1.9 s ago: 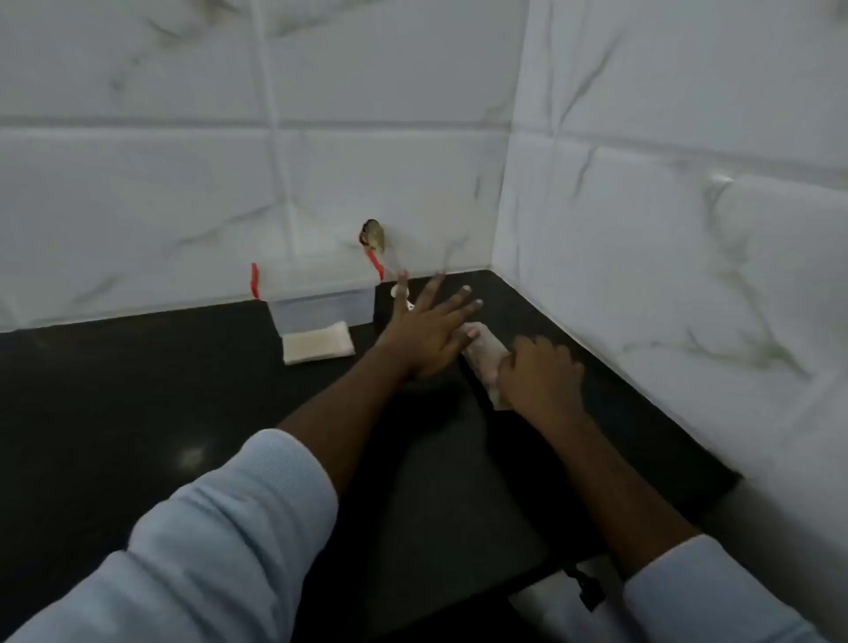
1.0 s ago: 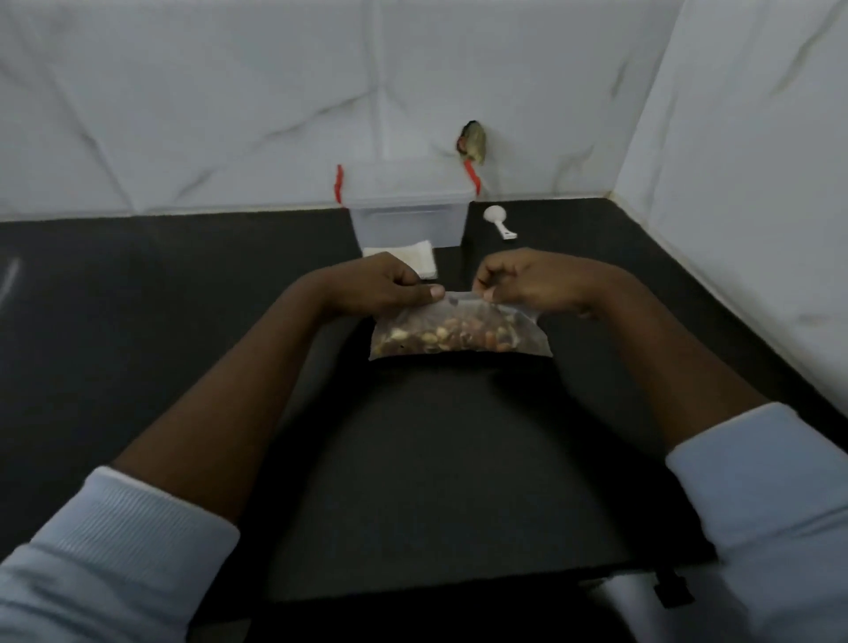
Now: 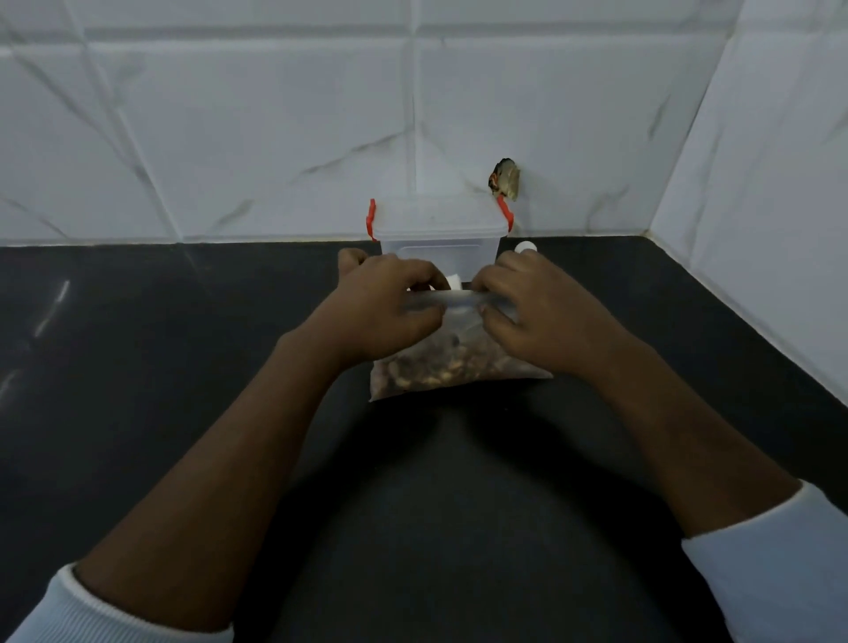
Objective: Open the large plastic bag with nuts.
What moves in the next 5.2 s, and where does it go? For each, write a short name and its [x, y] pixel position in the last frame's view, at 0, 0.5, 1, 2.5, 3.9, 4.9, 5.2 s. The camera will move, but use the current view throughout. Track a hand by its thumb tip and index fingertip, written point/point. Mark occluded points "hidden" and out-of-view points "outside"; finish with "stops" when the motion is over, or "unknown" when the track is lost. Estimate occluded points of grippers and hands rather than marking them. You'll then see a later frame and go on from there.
clear zip bag of mixed nuts: [458, 347] [465, 339] [471, 334] [504, 350] [484, 300] [475, 313] [480, 315]
left hand: [440, 302]/[446, 291] [459, 286]/[459, 276] [465, 267]/[457, 264] [509, 239]/[505, 259] [476, 210]/[468, 177] [385, 248]/[392, 249] [411, 243]/[408, 239]
right hand: [483, 310]/[477, 302] [489, 287]/[486, 283] [497, 273]/[492, 259] [526, 246]/[515, 259] [565, 248]/[560, 257] [568, 268]/[563, 261] [569, 240]/[562, 234]

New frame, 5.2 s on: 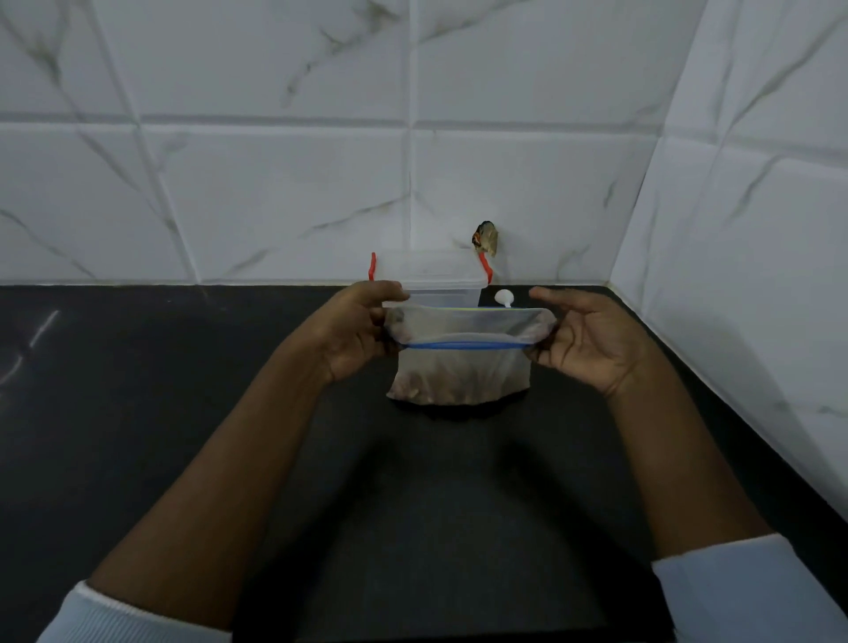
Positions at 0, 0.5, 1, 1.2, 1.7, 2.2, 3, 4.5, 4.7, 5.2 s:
clear zip bag of mixed nuts: [462, 357] [462, 357] [452, 356] [439, 354] [458, 358] stops
left hand: [409, 300]/[407, 297] [389, 320]/[394, 303] [436, 304]/[428, 301] [431, 287]/[430, 289] [471, 297]/[475, 290] [499, 292]/[502, 285] [428, 305]/[418, 322] [397, 326]/[403, 311] [379, 304]/[392, 310] [389, 335]/[394, 320]
right hand: [530, 300]/[524, 297] [552, 312]/[548, 304] [465, 321]/[466, 301] [453, 345]/[448, 342] [497, 354]/[482, 328] [511, 356]/[496, 338] [506, 313]/[505, 321] [528, 347]/[523, 321] [542, 319]/[537, 310] [534, 329]/[527, 326]

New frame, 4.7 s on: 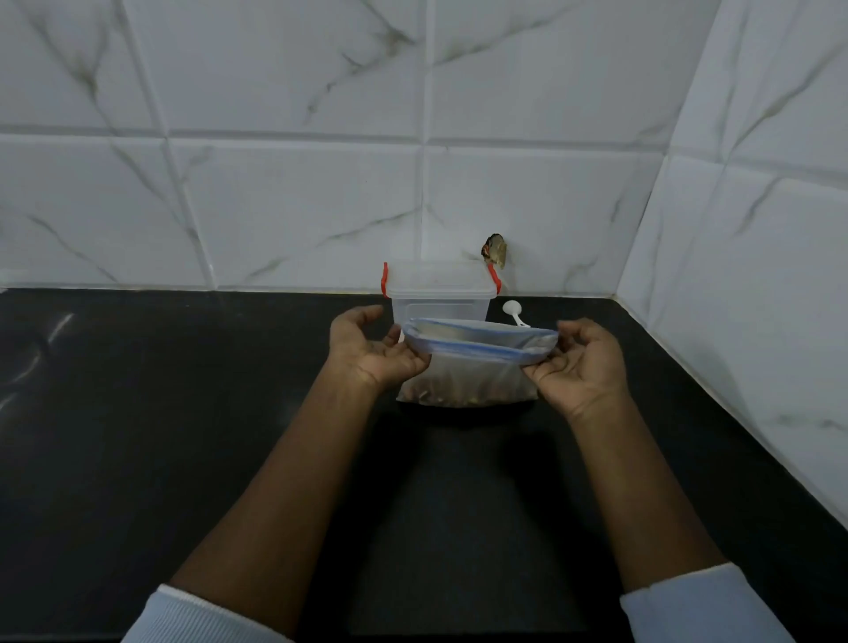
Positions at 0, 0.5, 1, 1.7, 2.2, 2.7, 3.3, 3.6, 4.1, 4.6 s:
left hand: [393, 311]/[404, 317] [401, 340]/[407, 326] [446, 311]/[435, 317] [430, 316]/[427, 315] [467, 320]/[454, 306] [502, 312]/[489, 303] [432, 312]/[413, 334] [447, 336]/[436, 317] [405, 338]/[414, 324] [390, 323]/[401, 322]
right hand: [550, 328]/[545, 319] [542, 338]/[535, 334] [528, 317]/[526, 322] [461, 366]/[456, 340] [481, 382]/[465, 367] [516, 378]/[495, 366] [526, 332]/[524, 339] [503, 335]/[510, 317] [529, 343]/[513, 332] [526, 332]/[510, 325]

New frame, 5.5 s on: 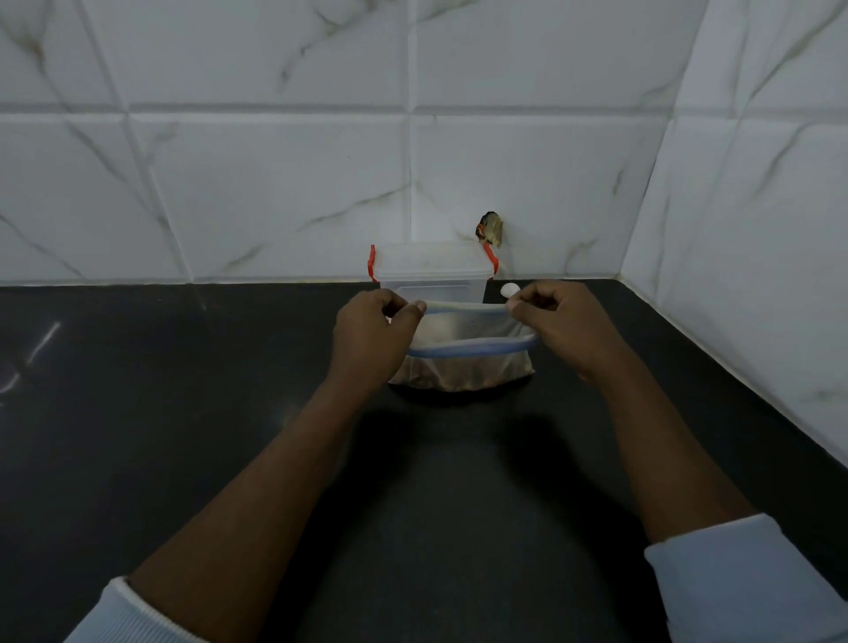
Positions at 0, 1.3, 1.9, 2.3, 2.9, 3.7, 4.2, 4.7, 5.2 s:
left hand: [419, 298]/[409, 315] [503, 300]/[486, 293] [414, 317]/[403, 333] [423, 339]/[423, 334] [402, 333]/[396, 309] [380, 317]/[381, 314] [409, 330]/[406, 338] [435, 335]/[430, 327] [424, 304]/[418, 313]
right hand: [512, 301]/[508, 306] [530, 355]/[509, 339] [515, 323]/[515, 310] [508, 325]/[513, 303] [535, 328]/[524, 314] [530, 338]/[523, 305] [509, 328]/[507, 334] [503, 325]/[502, 323] [508, 333]/[497, 332]

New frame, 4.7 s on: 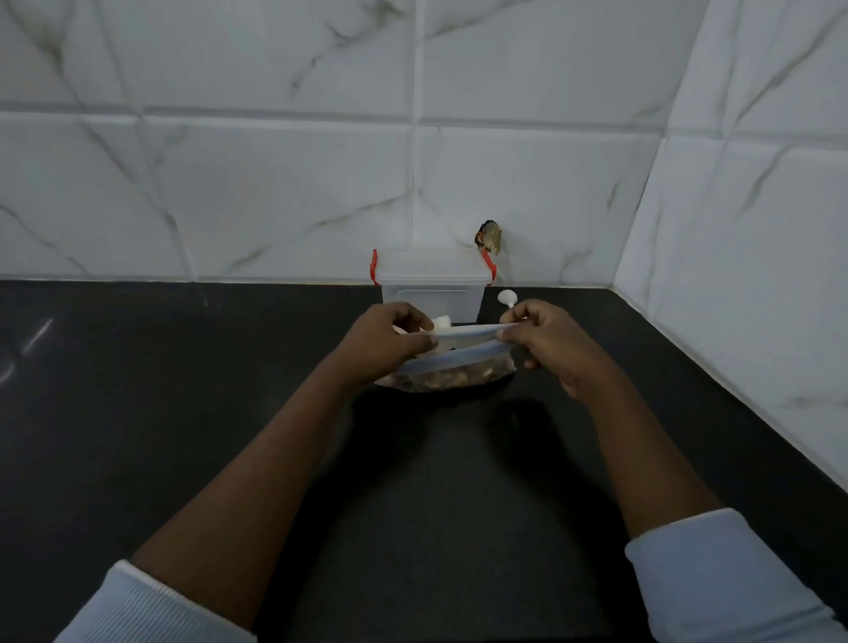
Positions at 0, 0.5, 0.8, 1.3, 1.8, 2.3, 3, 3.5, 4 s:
left hand: [435, 337]/[430, 328] [426, 306]/[419, 314] [400, 322]/[392, 329] [421, 353]/[412, 321] [432, 370]/[430, 342] [411, 353]/[419, 350] [420, 366]/[420, 340] [400, 334]/[406, 325] [403, 340]/[416, 344]
right hand: [501, 329]/[500, 327] [505, 336]/[495, 335] [515, 332]/[517, 334] [511, 345]/[511, 325] [502, 358]/[508, 325] [505, 334]/[497, 335] [513, 332]/[523, 315] [524, 336]/[510, 326] [515, 336]/[503, 340]

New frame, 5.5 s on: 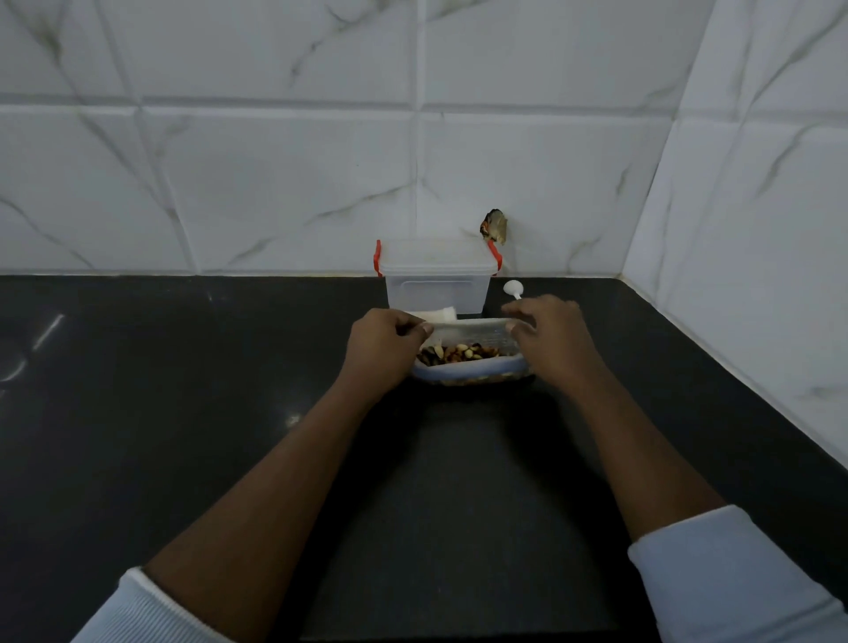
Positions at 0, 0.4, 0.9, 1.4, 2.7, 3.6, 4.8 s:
clear zip bag of mixed nuts: [466, 353] [446, 354] [474, 357] [471, 361] [470, 358] [449, 362] [460, 354]
left hand: [425, 323]/[424, 325] [411, 322]/[404, 322] [418, 337]/[413, 320] [421, 334]/[423, 335] [397, 337]/[413, 333] [412, 350]/[414, 342] [411, 365]/[417, 345]
right hand: [510, 324]/[502, 310] [466, 377]/[466, 379] [526, 329]/[535, 338] [513, 327]/[504, 327] [510, 326]/[504, 332] [450, 345]/[451, 334] [488, 354]/[488, 348]

